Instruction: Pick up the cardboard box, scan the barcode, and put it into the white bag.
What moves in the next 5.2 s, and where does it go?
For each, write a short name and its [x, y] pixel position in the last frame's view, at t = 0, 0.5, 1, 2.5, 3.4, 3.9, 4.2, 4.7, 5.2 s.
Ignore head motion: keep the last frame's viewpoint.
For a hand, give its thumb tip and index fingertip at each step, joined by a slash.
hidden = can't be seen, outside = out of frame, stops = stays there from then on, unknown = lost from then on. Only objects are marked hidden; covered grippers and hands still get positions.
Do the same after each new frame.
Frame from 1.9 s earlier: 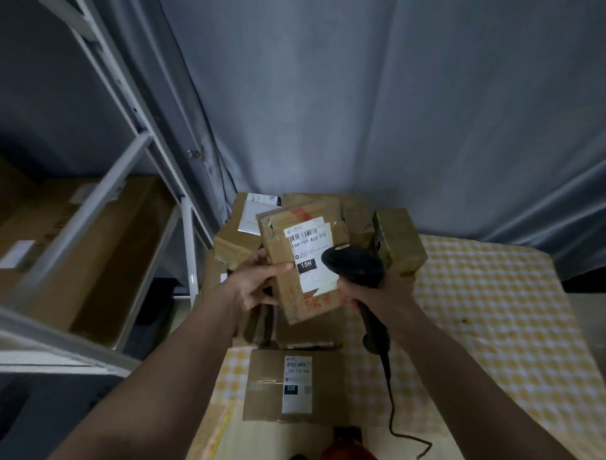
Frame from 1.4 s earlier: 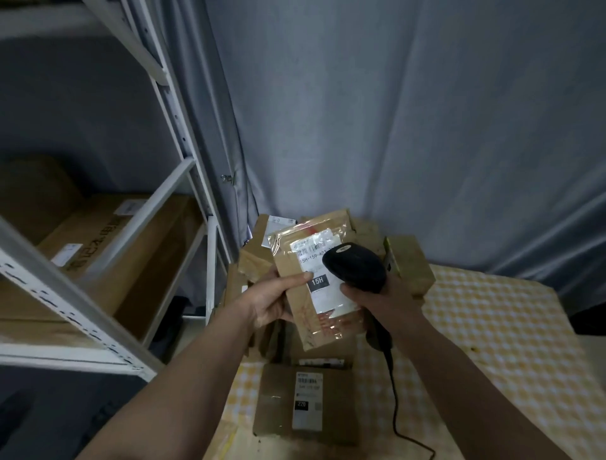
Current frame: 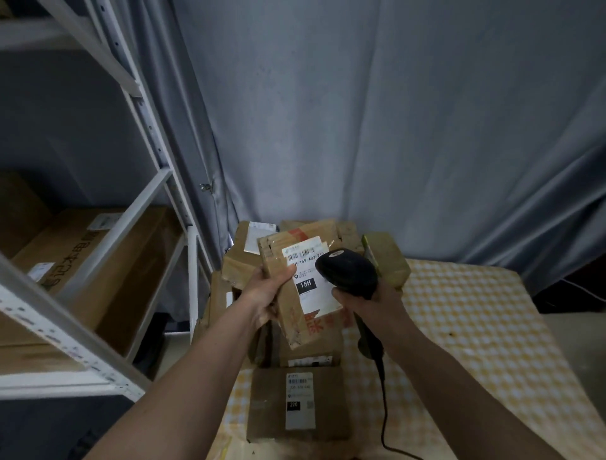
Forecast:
black handheld barcode scanner: [354, 283] [475, 317] outside outside outside outside outside [502, 372] [370, 374]
cardboard box with red tape and 15H label: [305, 281] [427, 309] outside outside outside hidden hidden hidden hidden
left hand: [297, 268]/[283, 267] [399, 276]/[391, 291] outside outside outside outside [570, 421]/[539, 390] [392, 429]/[367, 404] [277, 427]/[263, 417]
right hand: [333, 291]/[337, 282] [449, 320]/[453, 306] outside outside outside outside outside [488, 391]/[482, 382] [358, 392]/[360, 389]

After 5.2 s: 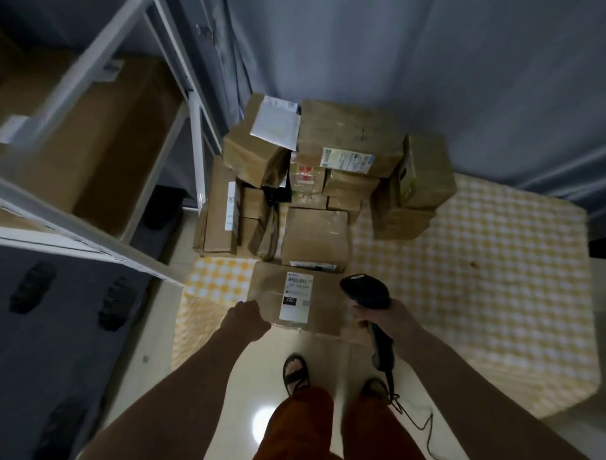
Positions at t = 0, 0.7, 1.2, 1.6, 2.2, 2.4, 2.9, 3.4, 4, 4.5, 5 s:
black handheld barcode scanner: [370, 300] [337, 292] [370, 275] [401, 214] [355, 177] [340, 184] [361, 188] [546, 261] outside outside outside
wide flat cardboard box with 220 label: [297, 298] [294, 299] [313, 299] [324, 228] [286, 170] [273, 168] [285, 173] [435, 230] outside outside outside
left hand: [266, 323]/[256, 310] [271, 302]/[249, 298] [289, 294]/[257, 300] [304, 222]/[279, 215] [249, 164]/[223, 158] [231, 170]/[209, 162] [253, 172]/[237, 170] [386, 213]/[382, 215] outside outside outside
right hand: [353, 314]/[356, 311] [319, 295]/[331, 297] [351, 284]/[360, 280] [373, 223]/[383, 213] [326, 192]/[341, 199] [308, 201]/[313, 188] [329, 205]/[335, 204] [505, 256]/[524, 248] outside outside outside

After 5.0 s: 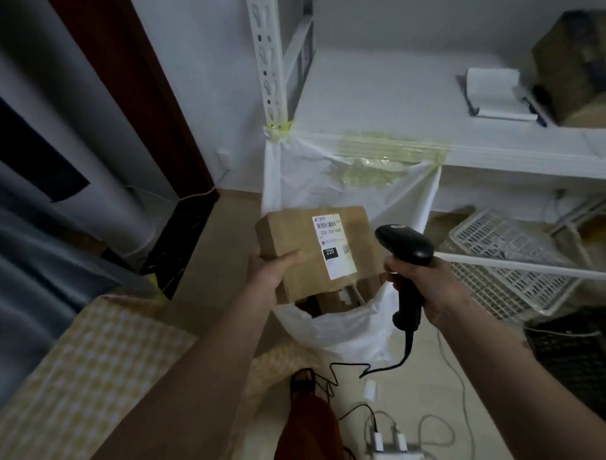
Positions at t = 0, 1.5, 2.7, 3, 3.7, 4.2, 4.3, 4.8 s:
black handheld barcode scanner: [407, 256] [304, 288] outside outside outside outside outside outside
wide flat cardboard box with 220 label: [320, 252] [356, 312] stops
left hand: [308, 253]/[280, 252] [228, 331]/[222, 320] outside outside outside outside outside unknown
right hand: [386, 265]/[387, 262] [287, 306]/[291, 301] outside outside outside outside outside outside

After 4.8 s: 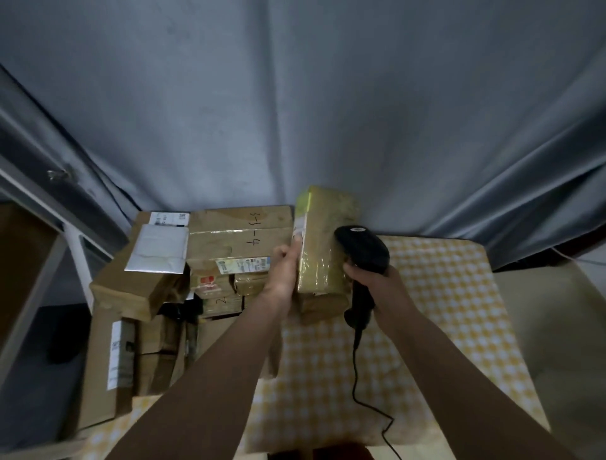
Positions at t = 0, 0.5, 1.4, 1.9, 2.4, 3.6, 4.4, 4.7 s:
black handheld barcode scanner: [364, 258] [336, 262] [262, 271] [267, 279] [388, 304] outside outside outside
small yellow-taped cardboard box: [324, 243] [271, 254] [215, 253] [220, 259] [313, 282] outside outside outside
left hand: [299, 226]/[303, 250] [278, 277]/[286, 260] [240, 280]/[218, 250] [242, 281]/[221, 256] [321, 301]/[313, 288] outside outside outside
right hand: [341, 267]/[346, 258] [312, 277]/[316, 263] [240, 288]/[241, 278] [245, 296]/[247, 283] [356, 315]/[361, 310] outside outside outside

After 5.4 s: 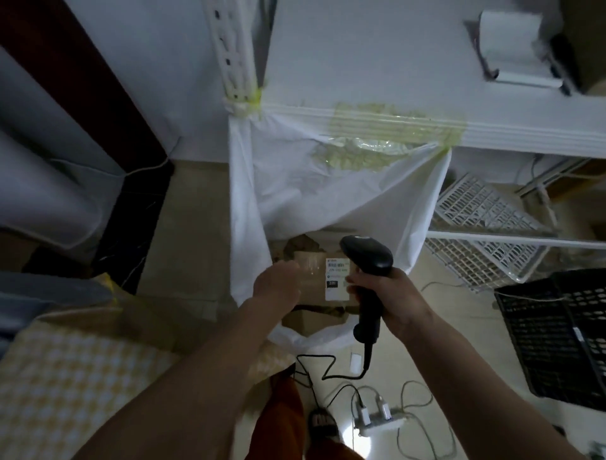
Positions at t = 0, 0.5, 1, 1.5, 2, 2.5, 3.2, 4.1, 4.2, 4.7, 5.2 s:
black handheld barcode scanner: [369, 266] [227, 412] outside hidden hidden outside outside outside outside outside outside
left hand: [292, 284]/[296, 270] outside/[143, 445] outside outside outside outside outside outside outside outside outside
right hand: [349, 281]/[350, 271] [218, 449]/[221, 445] outside unknown

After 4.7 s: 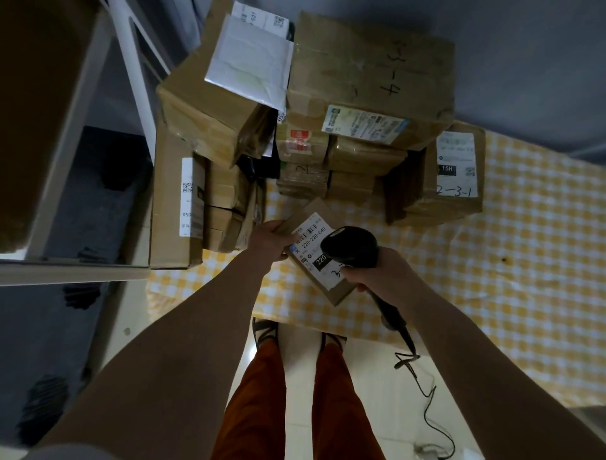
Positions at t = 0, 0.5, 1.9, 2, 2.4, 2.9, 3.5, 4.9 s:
black handheld barcode scanner: [354, 253] [347, 252] [464, 266] [520, 279] outside outside hidden outside
squarish cardboard box with handwritten 220 label: [317, 251] [318, 251] [382, 227] [413, 223] [589, 310] outside outside outside
left hand: [299, 241]/[291, 228] [293, 243]/[289, 224] [347, 225]/[338, 200] [373, 229]/[371, 201] [569, 304]/[562, 263] outside outside outside
right hand: [345, 275]/[346, 269] [337, 270]/[336, 262] [430, 276]/[433, 255] [474, 285]/[482, 264] outside outside unknown

